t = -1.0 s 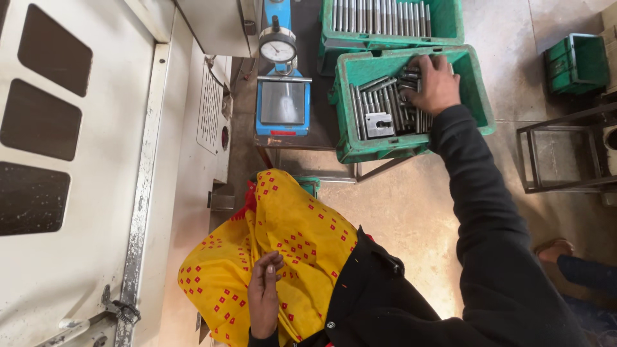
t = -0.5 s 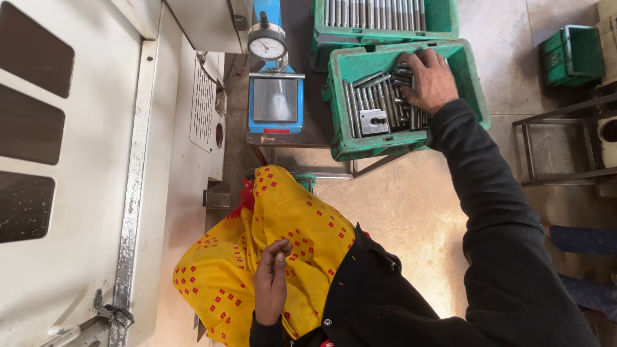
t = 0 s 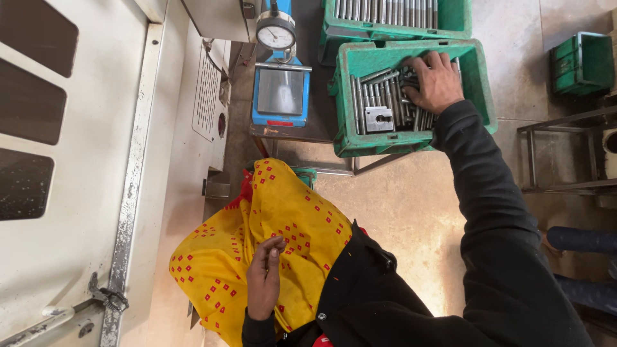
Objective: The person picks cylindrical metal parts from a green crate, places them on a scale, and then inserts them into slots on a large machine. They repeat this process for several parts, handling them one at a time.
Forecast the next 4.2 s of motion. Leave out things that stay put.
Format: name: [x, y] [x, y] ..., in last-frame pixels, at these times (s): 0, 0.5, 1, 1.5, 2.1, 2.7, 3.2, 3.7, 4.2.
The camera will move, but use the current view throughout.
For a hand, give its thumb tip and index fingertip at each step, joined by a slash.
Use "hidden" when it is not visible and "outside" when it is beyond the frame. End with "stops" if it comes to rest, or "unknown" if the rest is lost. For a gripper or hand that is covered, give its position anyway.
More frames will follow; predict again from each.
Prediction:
bunch of steel rods: hidden [414, 75] [424, 68] [388, 149] [238, 254] [240, 253] [204, 282] [209, 282] [282, 268]
small bunch of steel rods: hidden hidden hidden hidden hidden hidden [295, 214] [279, 230] [260, 223]
left hand: [275, 249]/[280, 239] [270, 253]/[274, 244] [264, 251]/[269, 242] [320, 232]/[318, 212] [240, 252]/[235, 238] [223, 263]/[233, 235] [165, 295]/[178, 279] [168, 300]/[189, 280] [264, 259]/[283, 248]
right hand: [408, 91]/[409, 64] [410, 98]/[412, 69] [412, 67]/[419, 61] [445, 106]/[427, 112] [278, 228]/[266, 229] [266, 255]/[257, 237] [290, 242]/[289, 238] [271, 254]/[271, 247] [274, 236]/[282, 229]

